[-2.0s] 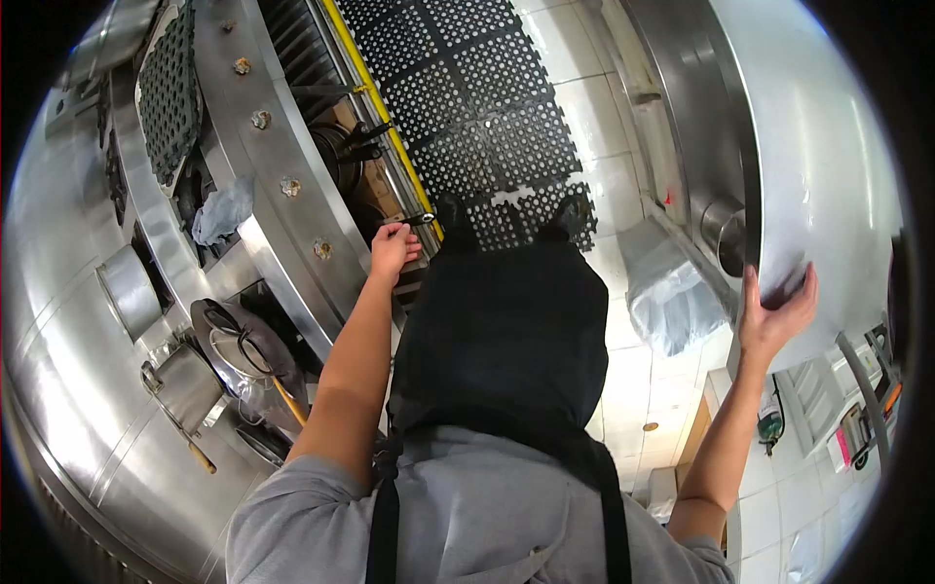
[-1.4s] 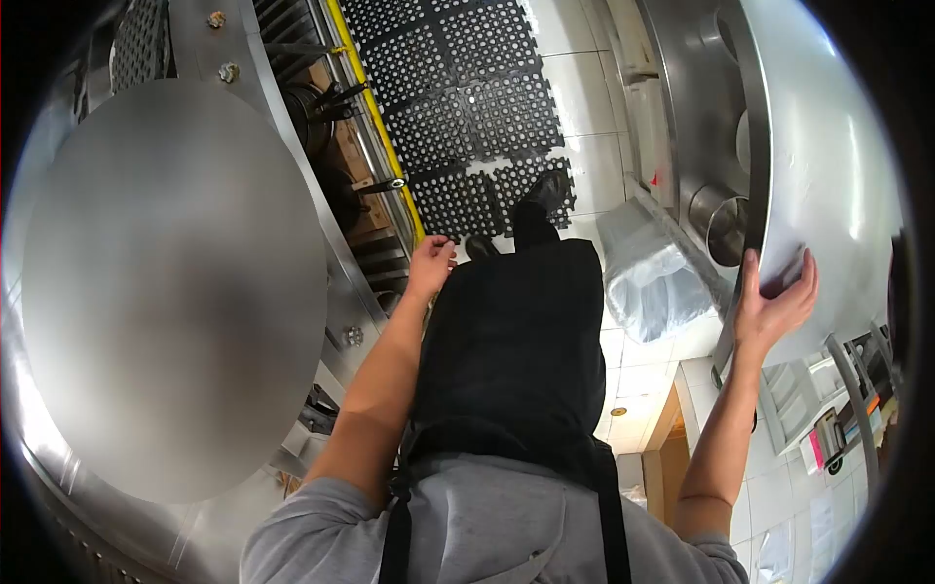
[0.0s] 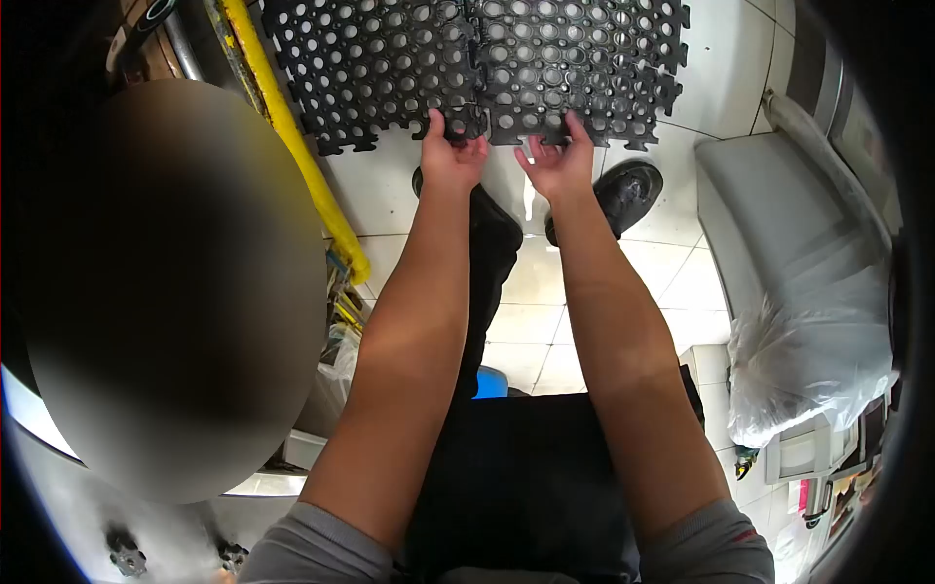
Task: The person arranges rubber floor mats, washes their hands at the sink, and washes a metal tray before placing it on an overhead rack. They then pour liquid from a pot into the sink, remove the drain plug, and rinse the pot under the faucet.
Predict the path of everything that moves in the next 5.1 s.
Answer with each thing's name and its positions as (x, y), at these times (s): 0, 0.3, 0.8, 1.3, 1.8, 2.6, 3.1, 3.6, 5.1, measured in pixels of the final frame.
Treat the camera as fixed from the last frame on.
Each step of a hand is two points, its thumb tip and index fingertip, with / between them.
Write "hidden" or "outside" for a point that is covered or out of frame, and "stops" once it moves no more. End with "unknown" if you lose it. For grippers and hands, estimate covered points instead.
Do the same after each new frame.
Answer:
black perforated rubber mat tile: (581, 72) (583, 73) (589, 71) (582, 71) (592, 54) stops
left hand: (426, 107)/(451, 109) (416, 119)/(438, 124) (405, 119)/(428, 122) (445, 111)/(457, 125) (387, 303)/(364, 295) outside outside outside (369, 564)/(366, 558)
right hand: (570, 109)/(551, 115) (588, 120)/(569, 112) (618, 125)/(600, 116) (571, 109)/(552, 115) (739, 416)/(730, 387) unknown

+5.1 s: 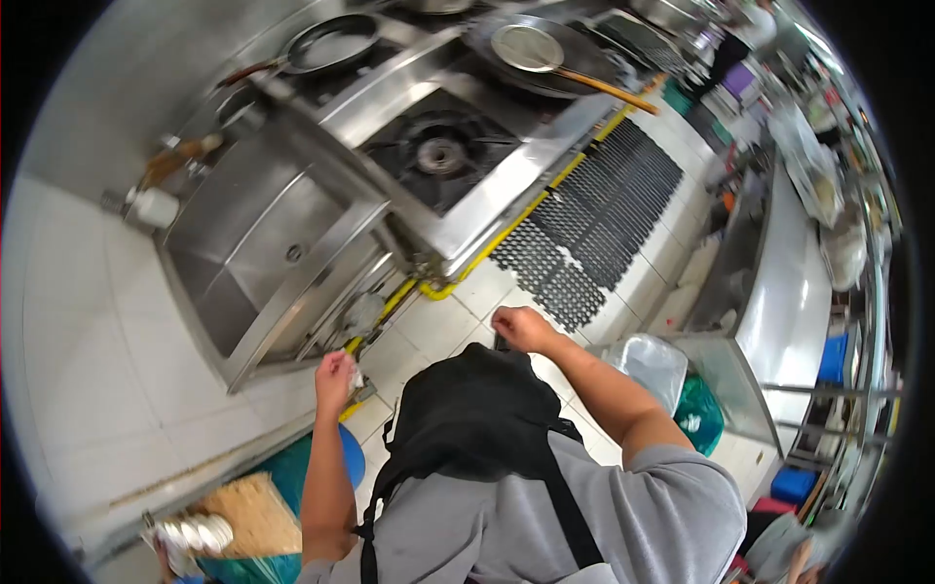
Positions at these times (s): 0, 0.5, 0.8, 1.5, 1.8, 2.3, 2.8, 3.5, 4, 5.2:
black perforated rubber mat tile: (641, 44) (641, 44) (641, 44) (641, 44) (641, 44) (641, 44) (641, 44) (641, 44) (654, 43) (800, 256)
black perforated rubber mat tile: hidden hidden hidden hidden hidden hidden hidden hidden (652, 33) (715, 123)
left hand: (348, 354)/(347, 351) (285, 339)/(279, 334) (253, 298)/(256, 300) (439, 214)/(447, 206) (572, 236)/(574, 233) (646, 65)/(645, 65) (685, 50)/(684, 54) (639, 53)/(628, 54) (639, 36)/(646, 47) (797, 249)/(798, 260)
right hand: (497, 323)/(498, 319) (440, 261)/(456, 272) (441, 228)/(454, 239) (593, 357)/(590, 368) (589, 430)/(584, 438) (680, 317)/(677, 321) (712, 283)/(708, 287) (705, 85)/(704, 86) (681, 41)/(683, 49) (716, 87)/(704, 82)

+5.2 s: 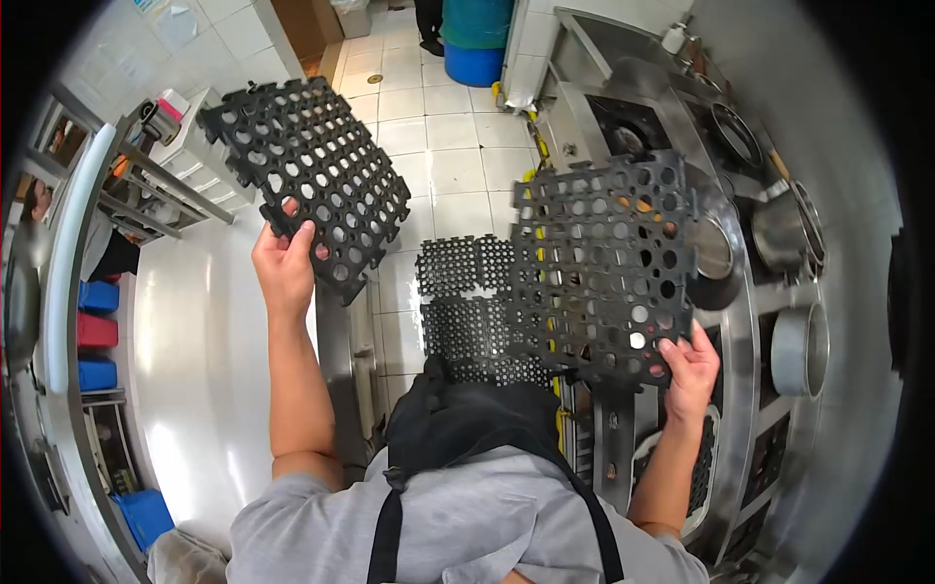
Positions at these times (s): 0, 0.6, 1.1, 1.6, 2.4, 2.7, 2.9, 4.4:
black perforated rubber mat tile: (311, 178) (342, 103) (339, 74) (391, 105) (387, 124) (388, 124) (390, 123) (416, 116)
black perforated rubber mat tile: (603, 272) (580, 73) (538, 53) (484, 141) (498, 159) (463, 160) (486, 164) (488, 126)
left hand: (309, 219)/(302, 198) (325, 119)/(317, 114) (328, 79)/(322, 79) (381, 110)/(376, 110) (376, 128)/(372, 130) (376, 128)/(372, 129) (378, 127)/(373, 128) (417, 127)/(418, 130)
right hand: (664, 339)/(677, 306) (627, 66)/(630, 55) (559, 36)/(561, 30) (493, 132)/(494, 132) (498, 160)/(504, 160) (478, 156)/(483, 155) (493, 161)/(500, 161) (512, 114)/(513, 115)

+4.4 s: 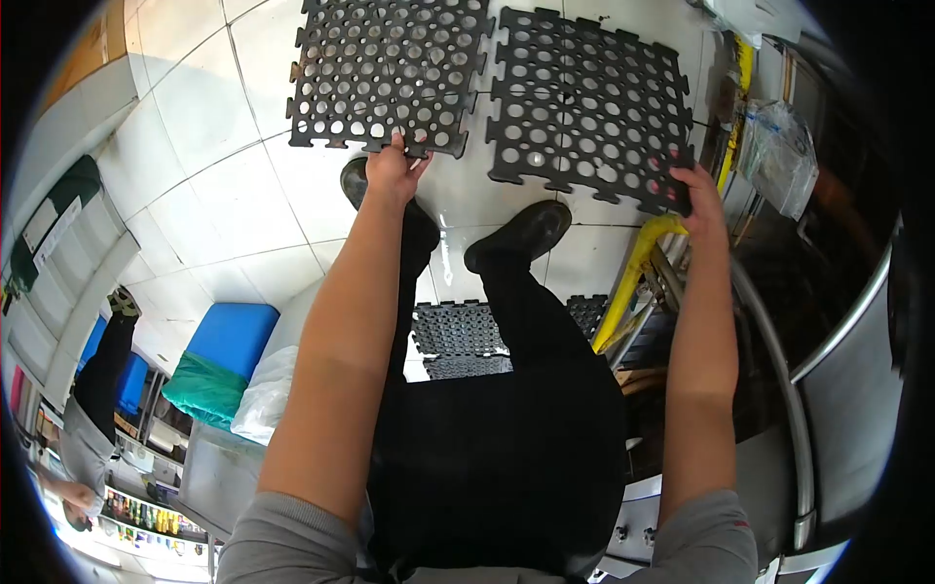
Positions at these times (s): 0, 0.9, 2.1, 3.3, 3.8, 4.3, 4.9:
black perforated rubber mat tile: (389, 70) (420, 64) stops
black perforated rubber mat tile: (590, 108) (580, 90) (585, 55) stops
left hand: (397, 131)/(401, 125) (444, 146)/(454, 151) (63, 390)/(73, 364) (441, 412)/(420, 384) (544, 565)/(546, 557) (561, 570)/(561, 566) (595, 556)/(608, 543)
right hand: (672, 165)/(670, 151) (645, 135)/(658, 121) (692, 551)/(701, 530) (531, 535)/(535, 526) (465, 559)/(465, 553) (479, 551)/(477, 545) (519, 560)/(520, 557)

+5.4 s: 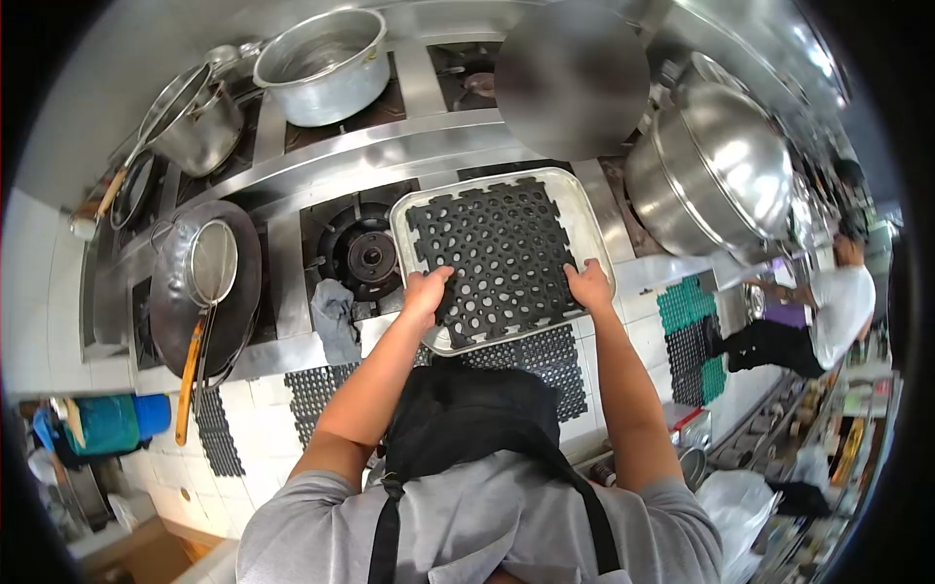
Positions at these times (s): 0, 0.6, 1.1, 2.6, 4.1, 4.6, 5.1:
black perforated rubber mat tile: (495, 258) (515, 239) (393, 470) (208, 534) (239, 474) stops
black perforated rubber mat tile: hidden (521, 248) (458, 246) (207, 458) (233, 407) stops
left hand: (442, 266)/(436, 273) (448, 231)/(473, 237) (437, 491)/(423, 466) (210, 542)/(210, 539) (239, 483)/(241, 478) stops
right hand: (567, 263)/(586, 261) (570, 243)/(576, 253) (538, 224)/(513, 229) (200, 451)/(204, 448) (246, 404)/(247, 404) stops

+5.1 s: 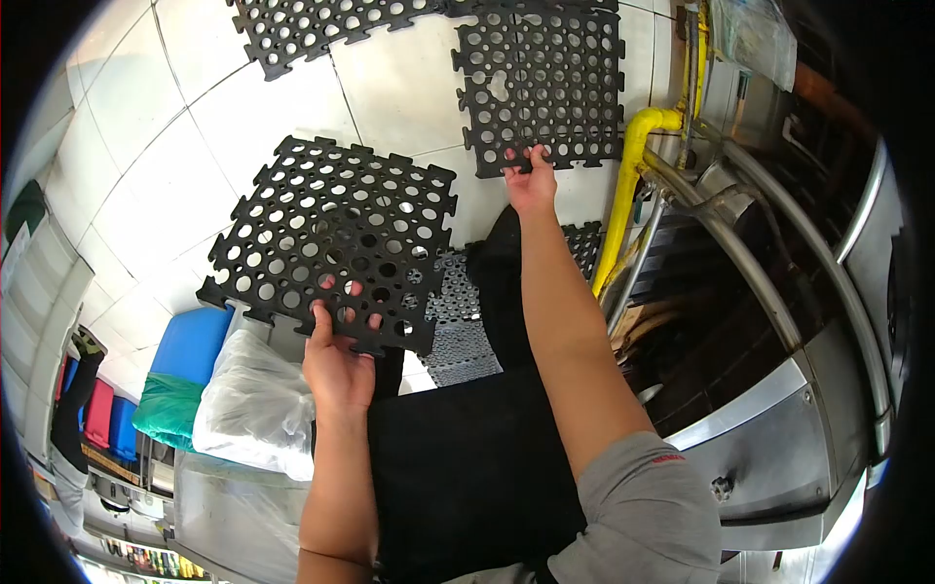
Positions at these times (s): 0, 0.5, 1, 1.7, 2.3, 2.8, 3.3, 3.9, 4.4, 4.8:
black perforated rubber mat tile: (333, 242) (336, 245) (345, 225) (398, 122) (389, 124) (393, 113) (381, 97) stops
left hand: (318, 301)/(332, 282) (322, 303)/(337, 283) (320, 310)/(333, 282) (350, 312)/(362, 295) (357, 313)/(365, 295) (355, 316)/(364, 297) (370, 340)/(365, 321) outside unknown
right hand: (538, 141)/(537, 145) (540, 138)/(539, 143) (453, 210)/(441, 237) (441, 141)/(436, 119) (429, 139)/(426, 121) (432, 124)/(451, 124) (488, 243)/(507, 229) (848, 457)/(838, 427) (798, 520)/(786, 510) (814, 536)/(800, 522)

